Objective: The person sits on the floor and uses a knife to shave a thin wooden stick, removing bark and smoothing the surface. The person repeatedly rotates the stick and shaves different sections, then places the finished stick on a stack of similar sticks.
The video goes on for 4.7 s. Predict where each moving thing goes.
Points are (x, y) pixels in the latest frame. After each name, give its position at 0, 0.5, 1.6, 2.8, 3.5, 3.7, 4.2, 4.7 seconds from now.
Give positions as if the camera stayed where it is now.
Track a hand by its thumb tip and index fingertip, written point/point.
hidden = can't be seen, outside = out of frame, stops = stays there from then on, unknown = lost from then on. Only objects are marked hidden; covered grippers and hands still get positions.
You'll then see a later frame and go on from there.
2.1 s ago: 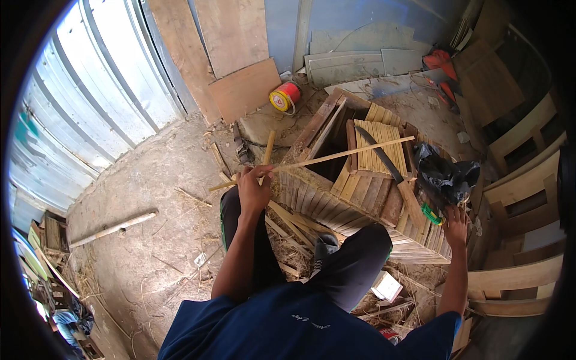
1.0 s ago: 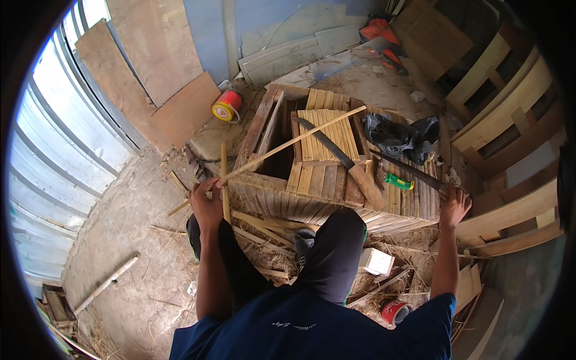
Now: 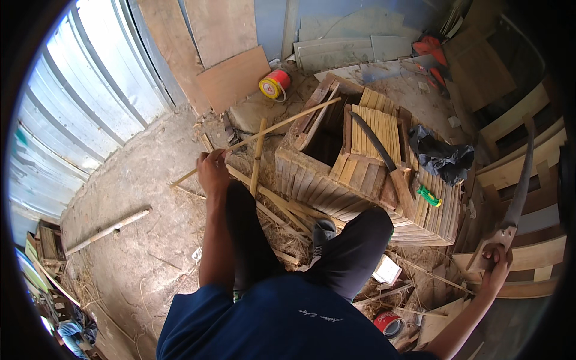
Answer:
thin bamboo strip: (255, 137) (280, 157) (293, 164) stops
hand saw with wooden handle: (516, 205) (472, 185) (320, 190) (315, 189) stops
left hand: (222, 154)/(222, 150) (268, 158)/(269, 155) (292, 166)/(292, 165) (292, 165)/(287, 165) stops
right hand: (499, 247)/(498, 245) (452, 241)/(456, 228) (337, 244)/(342, 223) (322, 235)/(327, 221) (320, 240)/(325, 225) stops

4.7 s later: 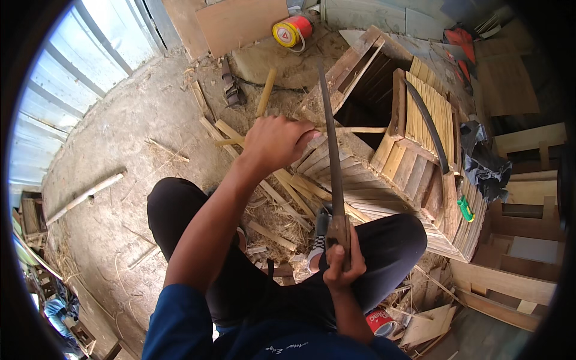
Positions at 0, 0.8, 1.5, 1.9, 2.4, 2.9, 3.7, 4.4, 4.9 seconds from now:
hand saw with wooden handle: (337, 177) (338, 182) (337, 189) (337, 189) (337, 189) (336, 189) (336, 151) (332, 120) (331, 118)
right hand: (340, 248)/(347, 227) (342, 249)/(350, 228) (339, 259)/(349, 240) (340, 259)/(347, 240) (340, 259)/(348, 239) (338, 261)/(346, 240) (341, 227)/(353, 204) (337, 192)/(348, 172) (332, 194)/(344, 175)

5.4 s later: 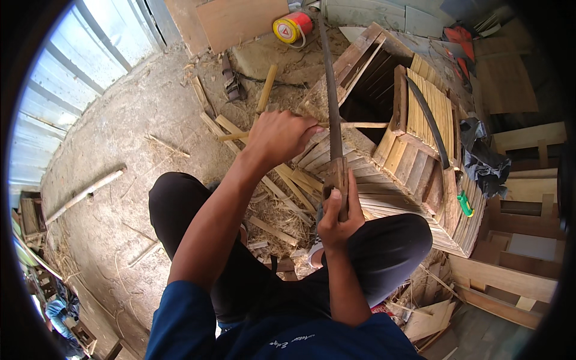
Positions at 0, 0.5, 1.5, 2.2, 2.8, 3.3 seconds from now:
hand saw with wooden handle: (334, 117) (337, 175) (334, 128) (340, 189) (336, 184) (339, 213)
right hand: (335, 193)/(345, 174) (338, 242)/(350, 222) (339, 202)/(347, 185) (345, 260)/(355, 240) (340, 259)/(348, 241) (341, 280)/(349, 262)

